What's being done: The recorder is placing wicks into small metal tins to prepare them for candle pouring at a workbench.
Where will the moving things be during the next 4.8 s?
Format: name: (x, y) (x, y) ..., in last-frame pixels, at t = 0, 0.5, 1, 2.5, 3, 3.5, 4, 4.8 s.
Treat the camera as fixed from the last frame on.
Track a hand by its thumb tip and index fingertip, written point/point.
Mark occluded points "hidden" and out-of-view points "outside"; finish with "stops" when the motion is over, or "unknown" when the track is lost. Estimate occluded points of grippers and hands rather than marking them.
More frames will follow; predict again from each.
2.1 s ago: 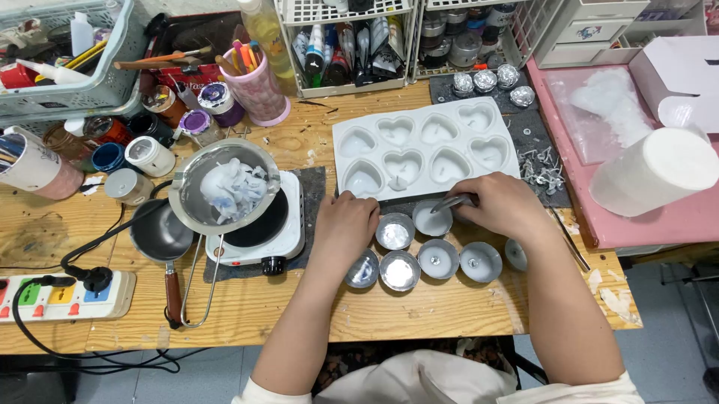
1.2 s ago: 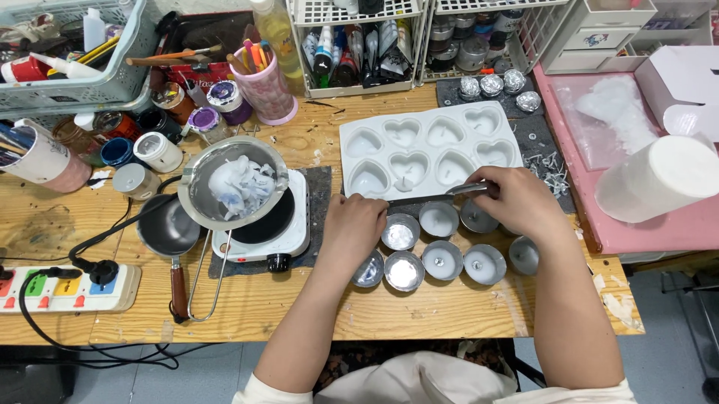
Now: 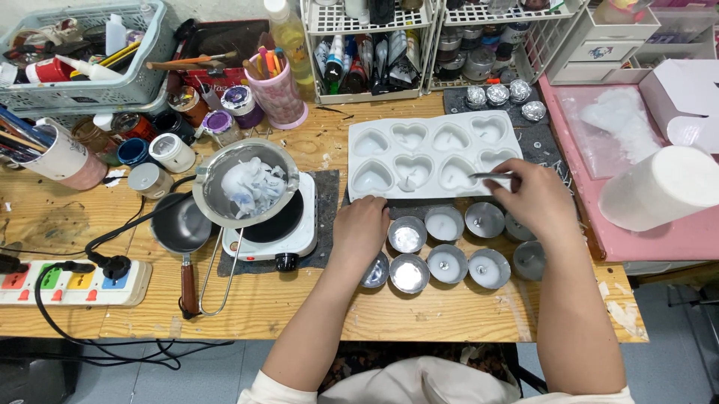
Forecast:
metal spoon: (492, 176) (485, 172) (463, 199) (457, 224) (461, 231) (485, 213) (476, 215) (472, 217)
metal strainer with wax scraps: (245, 183) (245, 183) (245, 183) (245, 183) (245, 183) (245, 183) (253, 196) (252, 202)
small waxy wick with metal tab: (407, 184) (404, 183) (426, 186) (430, 188) (437, 190) (456, 178) (448, 184) (445, 186)
left hand: (386, 211)/(381, 207) (404, 196)/(398, 171) (411, 188)/(416, 188) (425, 197)/(432, 183) (427, 207)/(433, 185) (228, 322)/(253, 291) (227, 306)/(253, 287) (204, 343)/(244, 359)
right hand: (485, 186)/(497, 175) (479, 185)/(489, 172) (455, 208)/(440, 178) (433, 207)/(438, 180) (441, 200)/(447, 184) (453, 190)/(461, 177) (447, 198)/(453, 184) (443, 201)/(450, 186)

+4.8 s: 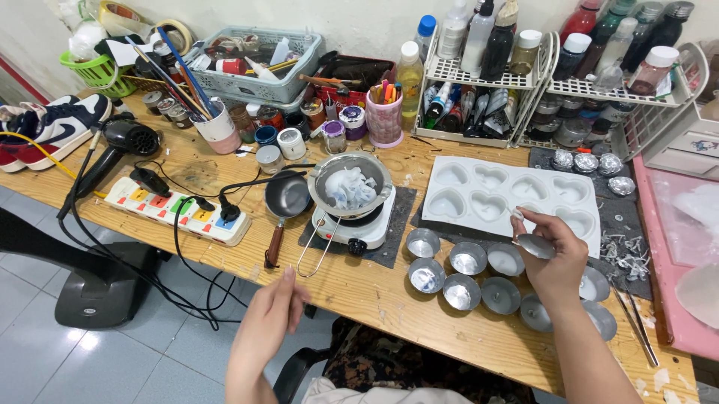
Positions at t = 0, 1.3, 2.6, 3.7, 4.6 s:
metal spoon: (537, 246) (518, 261) (509, 262) (504, 265) (504, 264)
small waxy wick with metal tab: (518, 212) (499, 224) (495, 228) (487, 230) (488, 229)
left hand: (288, 272)/(308, 302) (363, 255)/(344, 252) (364, 254)/(342, 250) (364, 259)/(347, 262) (366, 260)/(344, 257)
right hand: (513, 225)/(522, 214) (498, 232)/(505, 217) (495, 237)/(501, 223) (486, 241)/(492, 224) (487, 243)/(491, 224)

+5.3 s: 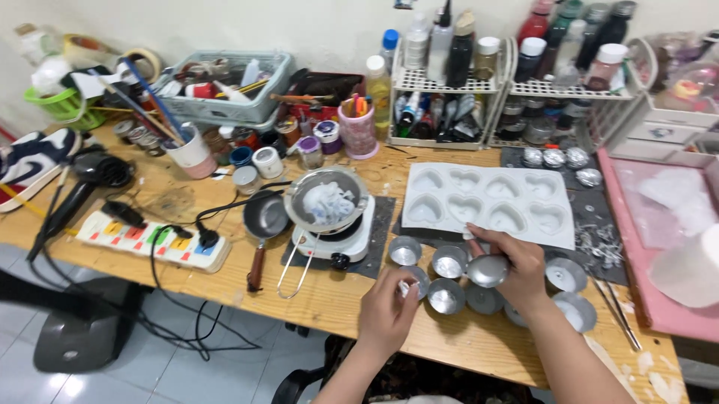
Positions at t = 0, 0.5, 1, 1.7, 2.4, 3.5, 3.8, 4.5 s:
metal spoon: (489, 270) (498, 261) (499, 250) (498, 246) (521, 221) (535, 221) stops
small waxy wick with metal tab: (469, 235) (477, 218) (474, 220) (476, 221) (470, 218) (470, 229) (468, 229) (469, 222)
left hand: (415, 286)/(409, 282) (478, 223)/(483, 223) (465, 223)/(473, 225) (462, 223)/(469, 226) (466, 227)/(468, 217) (466, 228)/(470, 230) (463, 227)/(466, 230) (465, 220)/(464, 227)
right hand: (470, 244)/(471, 226) (477, 237)/(489, 211) (474, 237)/(479, 208) (483, 244)/(484, 212) (525, 235)/(528, 213) (472, 239)/(476, 226) (472, 239)/(472, 221) (475, 231)/(475, 221)

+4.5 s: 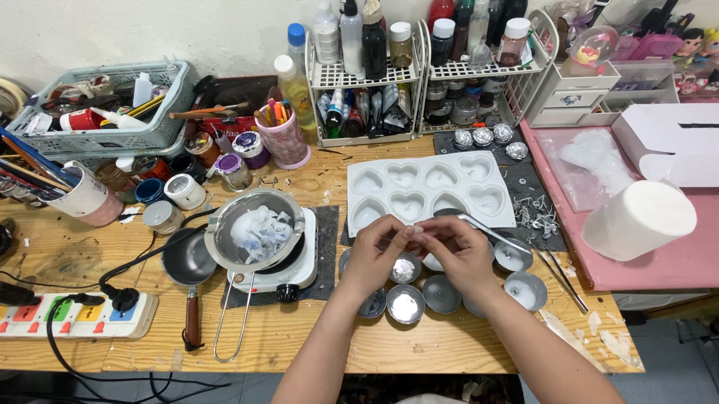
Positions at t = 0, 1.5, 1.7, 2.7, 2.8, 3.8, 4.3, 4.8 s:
small waxy wick with metal tab: (416, 230) (414, 233) (414, 234) (414, 239) (414, 239) (419, 237) (414, 244) (420, 232)
left hand: (411, 231)/(411, 236) (408, 228)/(408, 241) (407, 229)/(408, 240) (405, 234)/(414, 239) (405, 234)/(414, 238) (416, 241)/(413, 235) (411, 242)/(413, 252) (415, 235)/(417, 226)
right hand: (424, 238)/(421, 227) (417, 245)/(425, 236) (417, 245)/(424, 239) (422, 248)/(421, 239) (422, 248)/(421, 240) (427, 237)/(425, 240) (423, 246)/(422, 243) (436, 225)/(424, 219)

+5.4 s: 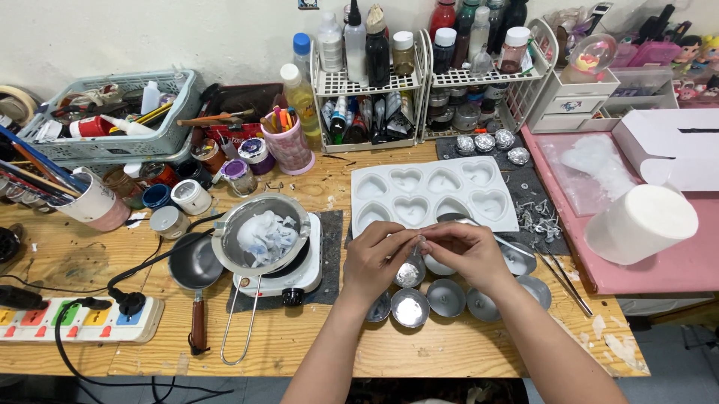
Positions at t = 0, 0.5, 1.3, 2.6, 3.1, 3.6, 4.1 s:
small waxy wick with metal tab: (421, 239) (419, 239) (419, 236) (404, 225) stops
left hand: (416, 241)/(414, 233) (417, 240)/(415, 233) (414, 237)/(412, 231) (401, 225)/(402, 221) (400, 228)/(400, 223) (390, 228)/(379, 203) (404, 233)/(401, 212)
right hand: (431, 247)/(425, 236) (429, 246)/(424, 236) (420, 247)/(423, 243) (516, 208)/(515, 206) (457, 213)/(455, 208) (282, 215)/(276, 206) (431, 208)/(426, 212)

